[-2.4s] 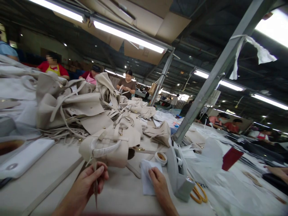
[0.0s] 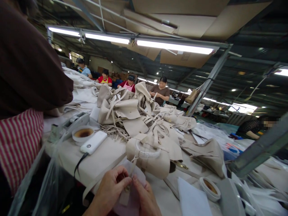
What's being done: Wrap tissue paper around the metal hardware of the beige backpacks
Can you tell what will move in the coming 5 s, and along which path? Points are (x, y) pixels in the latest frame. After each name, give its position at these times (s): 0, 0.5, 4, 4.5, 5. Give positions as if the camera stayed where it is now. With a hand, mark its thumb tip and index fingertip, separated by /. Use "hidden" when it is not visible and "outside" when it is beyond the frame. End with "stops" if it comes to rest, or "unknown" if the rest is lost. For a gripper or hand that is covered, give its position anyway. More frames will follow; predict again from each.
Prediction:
white tissue paper sheet: (130, 189) (127, 191) (152, 182) (142, 185) (135, 189)
left hand: (130, 179)/(127, 183) (128, 179)/(128, 184) (150, 181)/(147, 180) (143, 165)/(142, 169) (141, 172)/(137, 178)

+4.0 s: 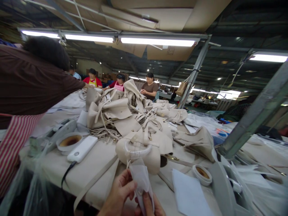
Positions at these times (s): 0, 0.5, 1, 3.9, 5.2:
white tissue paper sheet: (141, 181) (131, 186) (124, 192) (120, 176) (115, 196)
left hand: (139, 180)/(137, 180) (131, 166)/(132, 169) (128, 173)/(126, 180) (123, 175)/(124, 177) (121, 178)/(116, 184)

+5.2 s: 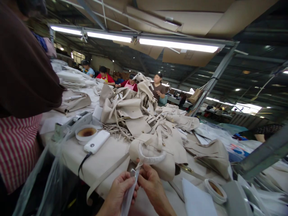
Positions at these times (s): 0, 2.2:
beige backpack: (155, 155) (159, 144)
white tissue paper sheet: (130, 192) (143, 156)
left hand: (138, 176)/(130, 180) (139, 147)/(139, 142)
right hand: (133, 173)/(133, 167) (171, 150)/(165, 146)

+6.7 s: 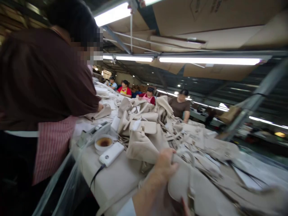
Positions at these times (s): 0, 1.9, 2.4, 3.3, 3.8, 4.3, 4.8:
beige backpack: (194, 192) hidden hidden (201, 186) (217, 205) outside outside
right hand: (160, 194)/(163, 183) (120, 136)/(117, 138) (119, 128)/(116, 130) (207, 185)/(199, 181) (194, 179)/(189, 173) (195, 164)/(194, 162) (206, 187)/(197, 178)

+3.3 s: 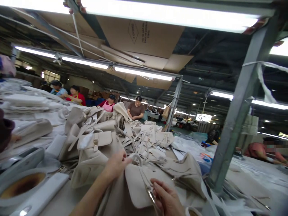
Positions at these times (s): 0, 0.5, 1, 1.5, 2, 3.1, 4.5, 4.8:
beige backpack: (135, 195) (149, 207) outside outside stops
beige hang tag with gold hardware: hidden hidden hidden hidden (147, 175) (147, 183) (143, 189) (142, 191)
left hand: (129, 159)/(127, 160) (136, 156)/(136, 157) (141, 153)/(141, 158) (153, 171)/(155, 176) (152, 175)/(145, 171) (145, 190)/(145, 188) (141, 194)/(137, 197) unknown
right hand: (154, 184)/(151, 182) (146, 183)/(144, 177) (144, 167)/(144, 165) (150, 187)/(146, 181) (146, 187)/(145, 177) (150, 191)/(149, 181) (144, 200)/(143, 189) (143, 202)/(144, 189)

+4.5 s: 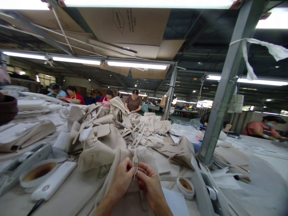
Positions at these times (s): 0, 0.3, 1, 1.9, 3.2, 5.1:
beige hang tag with gold hardware: (135, 164) (135, 165) (139, 169) (135, 179) (130, 189) (132, 187)
right hand: (136, 171)/(136, 165) (135, 173)/(136, 165) (140, 175)/(142, 167) (139, 199)/(137, 197) (184, 182)/(186, 180) outside

